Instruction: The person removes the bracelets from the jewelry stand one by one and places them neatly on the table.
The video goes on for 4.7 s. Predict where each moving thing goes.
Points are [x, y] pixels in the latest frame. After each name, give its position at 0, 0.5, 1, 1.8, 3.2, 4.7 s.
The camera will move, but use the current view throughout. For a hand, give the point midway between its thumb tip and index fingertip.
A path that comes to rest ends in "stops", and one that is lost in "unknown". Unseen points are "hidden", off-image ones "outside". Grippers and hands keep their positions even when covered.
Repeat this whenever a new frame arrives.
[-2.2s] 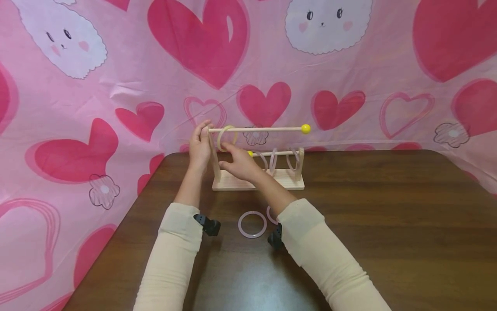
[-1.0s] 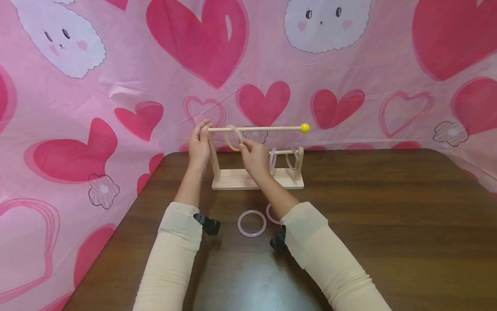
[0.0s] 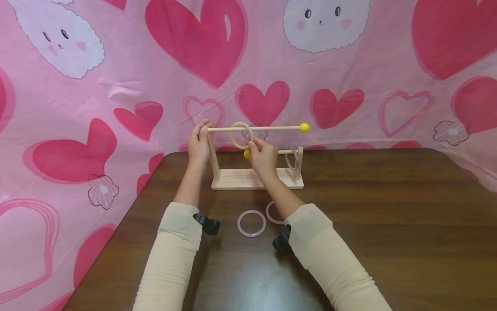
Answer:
yellow bracelet: [241, 136] [248, 133] [259, 129] [279, 126] [296, 128] [310, 142]
right hand: [249, 139] [255, 138] [265, 135] [284, 132] [302, 134] [317, 148]

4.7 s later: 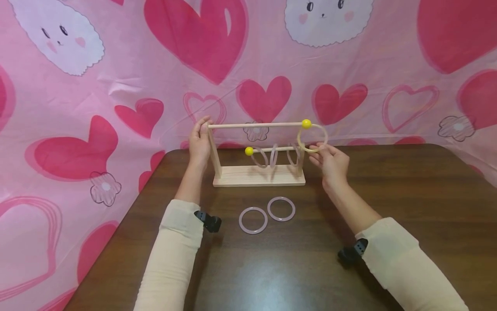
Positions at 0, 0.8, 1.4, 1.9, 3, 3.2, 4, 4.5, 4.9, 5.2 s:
yellow bracelet: [312, 138] [314, 150] [311, 171] [310, 195] [313, 207] stops
right hand: [319, 145] [323, 154] [319, 170] [320, 190] [323, 203] [323, 202] [326, 200] [326, 197] [314, 194] [296, 173]

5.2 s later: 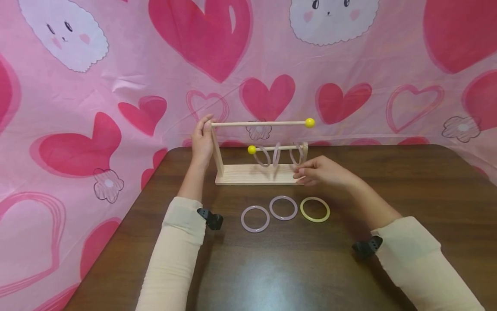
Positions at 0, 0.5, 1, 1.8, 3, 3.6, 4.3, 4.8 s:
translucent mauve bracelet: [262, 157] [262, 157] [262, 157] [262, 159] [255, 155] [255, 153] [268, 151] [278, 150]
right hand: [298, 172] [283, 143] [275, 149] [262, 159] [263, 156] [267, 154] [282, 151] [291, 150]

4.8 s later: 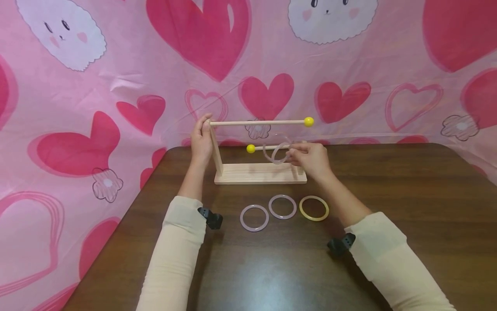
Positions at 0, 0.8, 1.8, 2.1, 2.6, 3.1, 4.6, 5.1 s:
translucent mauve bracelet: [276, 149] [291, 153] [310, 158] [314, 161] [321, 172] [329, 178] [346, 205] [345, 205]
right hand: [290, 149] [306, 153] [323, 158] [328, 162] [336, 171] [343, 177] [360, 205] [360, 204]

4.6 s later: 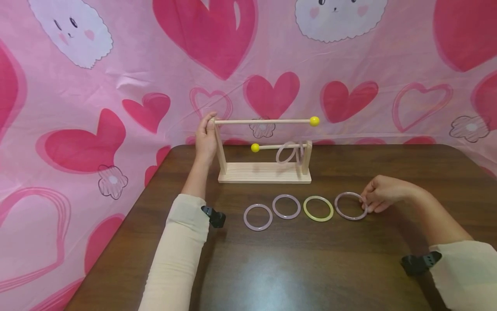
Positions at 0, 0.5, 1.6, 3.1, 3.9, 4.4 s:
right hand: [366, 206] [365, 205] [366, 198] [303, 164] [279, 163] [280, 162]

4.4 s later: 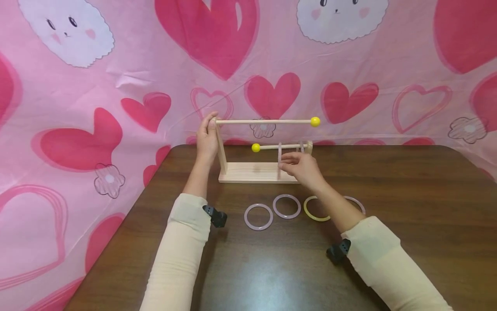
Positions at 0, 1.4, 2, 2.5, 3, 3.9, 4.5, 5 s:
pale pink bracelet: [280, 155] [271, 155] [266, 154] [261, 153] [260, 152] [268, 151] [278, 152] [288, 151]
right hand: [281, 162] [280, 159] [274, 157] [271, 156] [270, 154] [280, 152] [291, 153] [302, 153]

